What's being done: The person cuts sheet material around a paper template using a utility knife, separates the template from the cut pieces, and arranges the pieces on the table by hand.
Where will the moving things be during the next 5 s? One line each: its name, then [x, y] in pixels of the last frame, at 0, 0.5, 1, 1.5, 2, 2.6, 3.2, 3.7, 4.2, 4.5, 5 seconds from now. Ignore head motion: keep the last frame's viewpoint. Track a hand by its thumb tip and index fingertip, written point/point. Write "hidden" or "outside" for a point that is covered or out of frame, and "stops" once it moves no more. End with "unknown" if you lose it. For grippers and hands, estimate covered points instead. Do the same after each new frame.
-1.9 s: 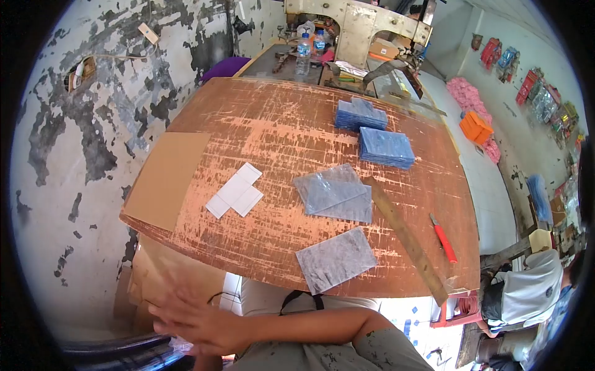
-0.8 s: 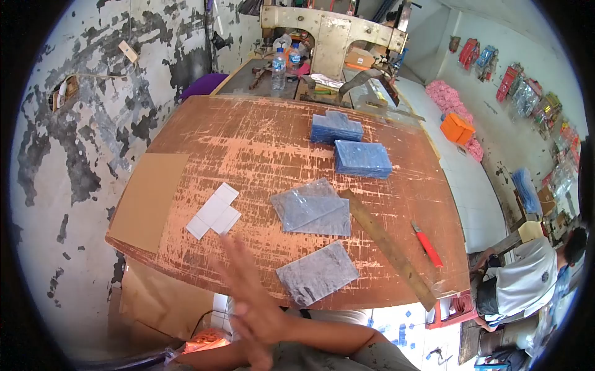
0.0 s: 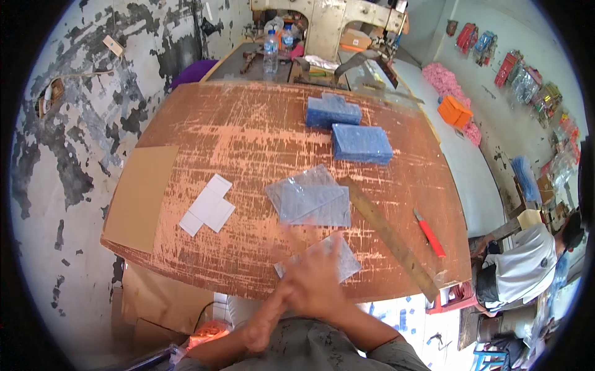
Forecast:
wrinkled clear plastic sheet: [335, 260] [324, 264] [315, 255] [310, 236] [293, 250] [313, 252] [310, 267] [308, 268] [300, 252] [305, 241] [304, 240]
long brownish metal ruler: [391, 237] [386, 233] [387, 233] [386, 231] [384, 229] [382, 224] [358, 245] [370, 219] [369, 216] [367, 218] [363, 220]
smooth clear plastic sheet: [303, 193] [303, 193] [303, 193] [304, 187] [299, 177] [299, 177] [299, 177] [304, 155] stops
smooth clear plastic sheet: [316, 206] [316, 206] [316, 206] [316, 199] [308, 196] [308, 196] [308, 196] [311, 168] stops
left hand: [267, 332]/[283, 276] [318, 297]/[308, 257] [301, 289]/[306, 250] [292, 266]/[297, 231] [269, 283]/[276, 247] [300, 285]/[299, 254] [291, 298]/[299, 269] [292, 300]/[295, 270] [289, 288]/[288, 250] [294, 277]/[284, 240] [291, 275]/[283, 240]
right hand: [274, 284]/[272, 243] [392, 263]/[401, 246] [399, 260]/[407, 244] [402, 263]/[410, 247] [402, 262]/[412, 243] [400, 254]/[409, 243] [394, 259]/[397, 250] [397, 238]/[401, 231] [394, 241]/[399, 233] stops

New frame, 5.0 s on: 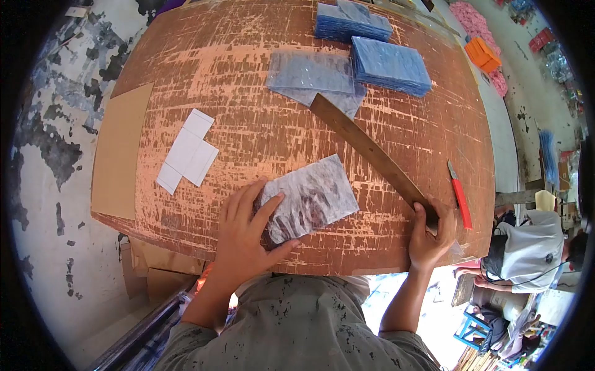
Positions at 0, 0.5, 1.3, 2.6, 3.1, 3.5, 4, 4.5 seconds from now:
wrinkled clear plastic sheet: [308, 199] [297, 194] [284, 208] [437, 130] [325, 177] [302, 207] [301, 199] [285, 192]
long brownish metal ruler: [389, 170] [352, 208] [379, 176] [521, 222] [458, 185] [378, 181] [374, 179] [384, 174]
left hand: [291, 241]/[280, 196] [298, 238]/[250, 181] [250, 217]/[254, 198] [423, 135]/[413, 99] [290, 194]/[293, 152] [257, 211]/[260, 183] [298, 247]/[276, 194] [257, 240]/[246, 182]
right hand: [419, 205]/[429, 197] [400, 225]/[408, 217] [418, 233]/[425, 229] [480, 261]/[500, 248] [453, 251]/[467, 234] [409, 235]/[419, 213] [400, 223]/[410, 204] [402, 215]/[417, 197]

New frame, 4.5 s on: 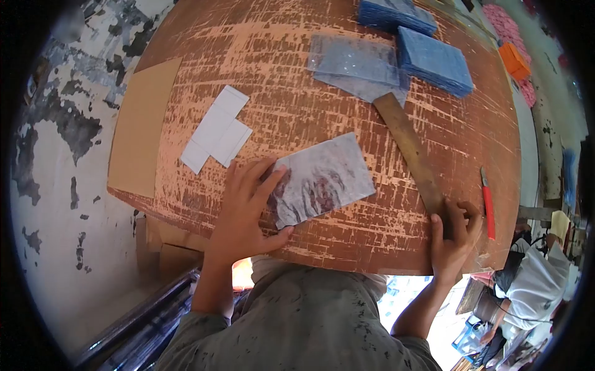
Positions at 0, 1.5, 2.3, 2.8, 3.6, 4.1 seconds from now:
left hand: [285, 228]/[281, 167] [282, 219]/[277, 169] [283, 221]/[225, 154] [275, 222]/[241, 150] [285, 225]/[279, 171] [286, 225]/[283, 169]

